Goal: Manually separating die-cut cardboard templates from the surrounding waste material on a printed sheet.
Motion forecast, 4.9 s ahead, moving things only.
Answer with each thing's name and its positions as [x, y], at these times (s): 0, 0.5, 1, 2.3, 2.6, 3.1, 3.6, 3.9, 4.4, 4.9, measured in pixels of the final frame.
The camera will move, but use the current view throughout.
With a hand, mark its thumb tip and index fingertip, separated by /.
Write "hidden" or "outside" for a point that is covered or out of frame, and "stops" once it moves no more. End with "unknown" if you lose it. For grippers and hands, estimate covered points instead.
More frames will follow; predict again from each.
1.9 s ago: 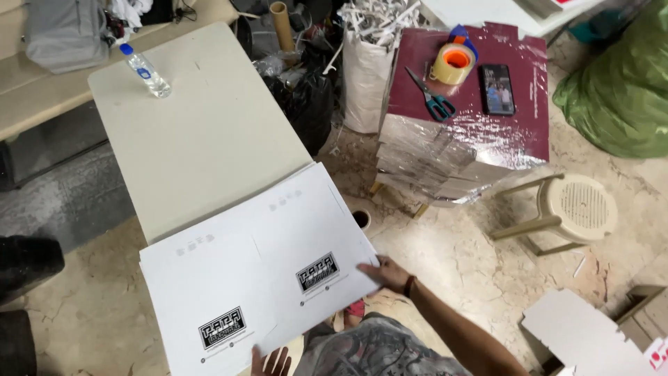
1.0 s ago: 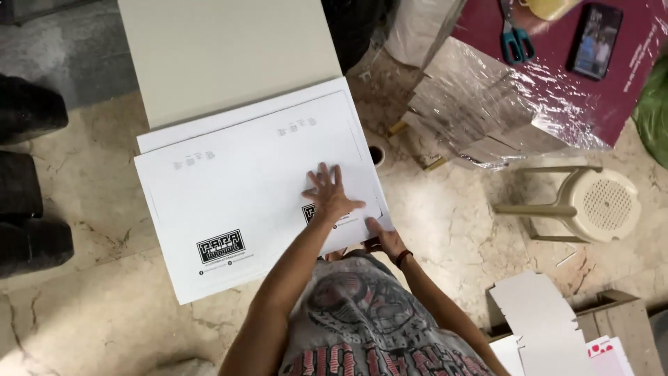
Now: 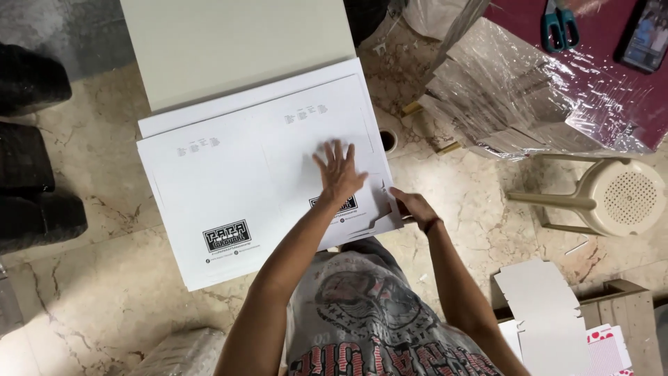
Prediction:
batch of white printed die-cut cardboard sheets: [269, 180] [260, 176] [264, 174] [275, 172] [277, 177] [273, 173] [275, 169] [284, 174] [272, 176] [271, 173]
left hand: [366, 176]/[349, 145] [367, 163]/[343, 123] [363, 175]/[349, 134] [383, 232]/[358, 236] [367, 224]/[361, 222] [317, 198]/[333, 208] [298, 193]/[322, 203] [260, 210]/[277, 215] [372, 219]/[373, 216] [367, 214]/[372, 201]
right hand: [390, 188]/[390, 204] [369, 181]/[382, 199] [374, 171]/[378, 191] [384, 163]/[380, 175] [385, 169]/[381, 179] [381, 171]/[381, 180] [381, 172]/[381, 181] [378, 168]/[380, 183] [382, 163]/[381, 178] [375, 150]/[383, 168]

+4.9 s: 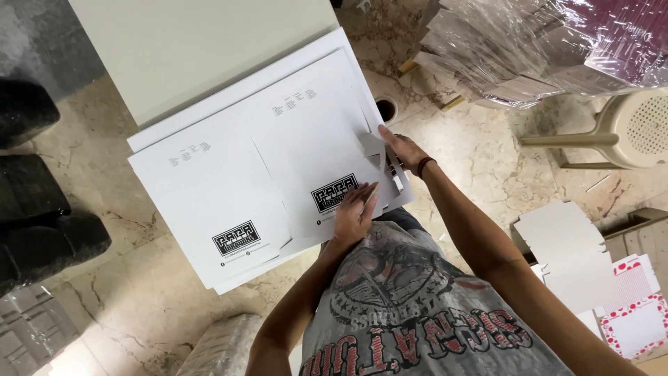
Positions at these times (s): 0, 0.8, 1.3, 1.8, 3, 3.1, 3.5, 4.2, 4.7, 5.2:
batch of white printed die-cut cardboard sheets: [271, 170] [275, 177] [272, 184] [273, 179] [275, 161] [272, 167] [271, 168] [277, 156] [274, 159] [274, 163]
left hand: [376, 196]/[379, 182] [215, 266]/[213, 267] unknown
right hand: [375, 126]/[385, 142] [379, 146]/[387, 148] [375, 149]/[385, 151] [384, 147]/[391, 146] [377, 150]/[388, 154] [375, 149]/[387, 155] [380, 142]/[382, 158] [379, 129]/[380, 147] [363, 141]/[382, 155] [365, 121]/[374, 137]

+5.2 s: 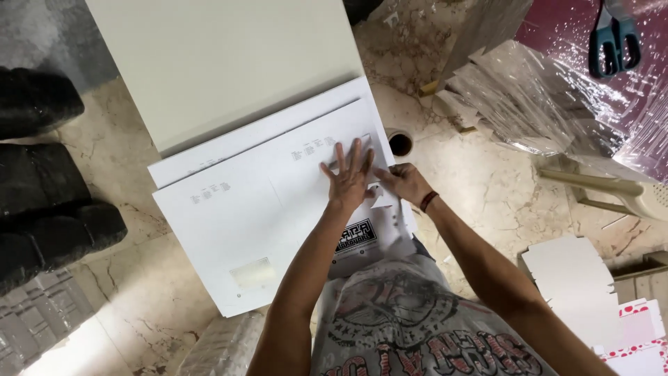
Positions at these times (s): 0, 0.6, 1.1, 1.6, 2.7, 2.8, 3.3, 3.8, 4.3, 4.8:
batch of white printed die-cut cardboard sheets: [284, 204] [281, 214] [300, 208] [280, 226] [296, 219] [297, 215] [299, 214] [298, 218] [295, 218] [300, 214]
left hand: [373, 195]/[372, 152] [372, 194]/[369, 147] [308, 241]/[295, 217] [263, 275]/[247, 255] [336, 261]/[325, 211] [336, 259]/[323, 210] [344, 265]/[326, 214] [354, 263]/[331, 214] [363, 258]/[342, 211] [352, 255]/[343, 210]
right hand: [377, 170]/[385, 185] outside unknown

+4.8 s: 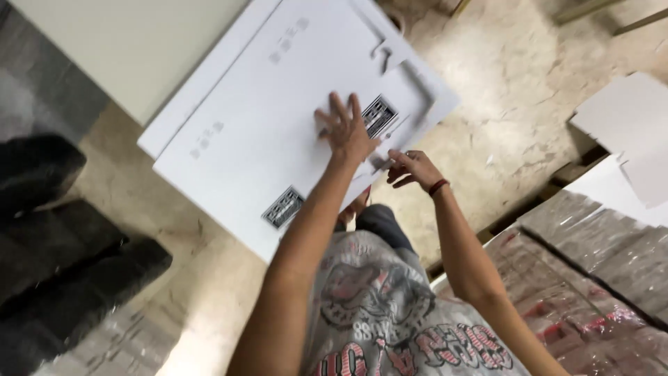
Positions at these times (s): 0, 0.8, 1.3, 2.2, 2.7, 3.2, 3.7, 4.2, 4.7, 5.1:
batch of white printed die-cut cardboard sheets: [305, 120] [309, 126] [308, 127] [309, 124] [291, 137] [292, 143] [294, 141] [302, 119] [307, 120] [310, 115]
left hand: [378, 147]/[349, 98] [351, 161]/[340, 106] [353, 161]/[333, 99] [317, 206]/[284, 167] [328, 195]/[302, 155] [336, 188]/[292, 146] [331, 180]/[292, 141] [327, 182]/[285, 140] [332, 174]/[287, 136] [321, 174]/[289, 135]
right hand: [386, 156]/[389, 173] [339, 191]/[343, 188] [328, 190]/[334, 183] [338, 194]/[344, 194] [329, 194]/[337, 208] [331, 186]/[343, 188] [323, 198]/[326, 185] [335, 184]/[351, 179] [331, 184]/[340, 181] [315, 191]/[330, 185]

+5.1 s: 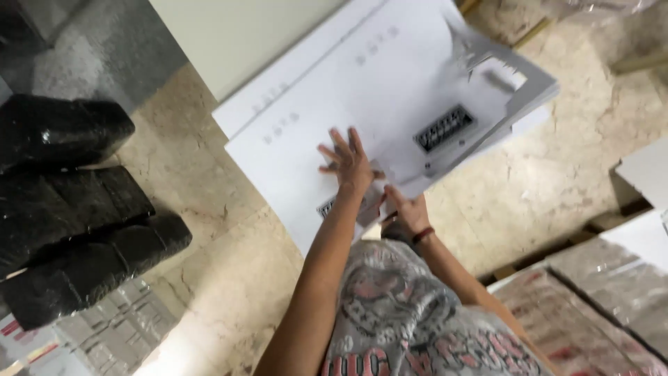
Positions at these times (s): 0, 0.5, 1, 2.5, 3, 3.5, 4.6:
batch of white printed die-cut cardboard sheets: [378, 117] [367, 136] [360, 147] [358, 160] [366, 148] [361, 133] [335, 146]
left hand: [373, 177]/[351, 134] [343, 207]/[338, 167] [344, 242]/[330, 193] [320, 232]/[321, 178] [290, 226]/[297, 232] [299, 221]/[306, 228] [287, 216]/[309, 224]
right hand: [374, 190]/[385, 188] [379, 217]/[381, 221] [329, 244]/[334, 252] [298, 249]/[299, 260] [304, 262]/[308, 276] [305, 223]/[325, 225] [281, 217]/[306, 220]

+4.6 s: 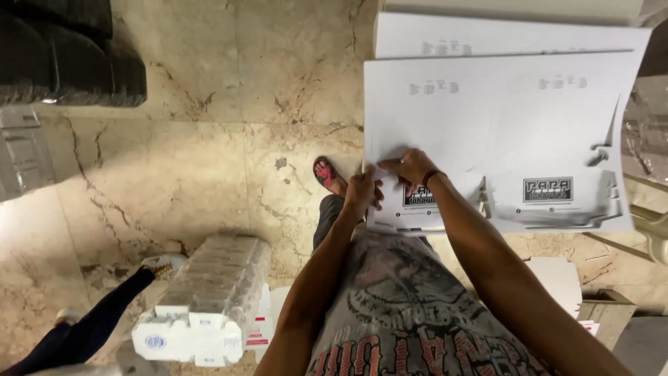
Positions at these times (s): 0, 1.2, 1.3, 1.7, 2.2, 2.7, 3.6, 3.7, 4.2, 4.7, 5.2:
batch of white printed die-cut cardboard sheets: [496, 141] [505, 140] [500, 137] [497, 138] [500, 132] [504, 131] [506, 117] [501, 143] [516, 142] [508, 135] [493, 144]
left hand: [374, 164]/[384, 184] [383, 157]/[385, 178] [366, 160]/[381, 176] [367, 159]/[379, 177] [371, 159]/[382, 174] [368, 151]/[373, 168] [354, 147]/[369, 164] [360, 153]/[368, 177] [401, 136]/[403, 162] [381, 159]/[358, 144] [474, 144]/[473, 137]
right hand: [378, 163]/[402, 183] [382, 167]/[402, 186] [380, 168]/[402, 185] [380, 161]/[402, 180] [386, 161]/[404, 181] [379, 144]/[399, 157] [381, 139]/[399, 148] [384, 145]/[396, 151] [386, 147]/[402, 158] [441, 187]/[444, 201] [487, 218]/[502, 218]

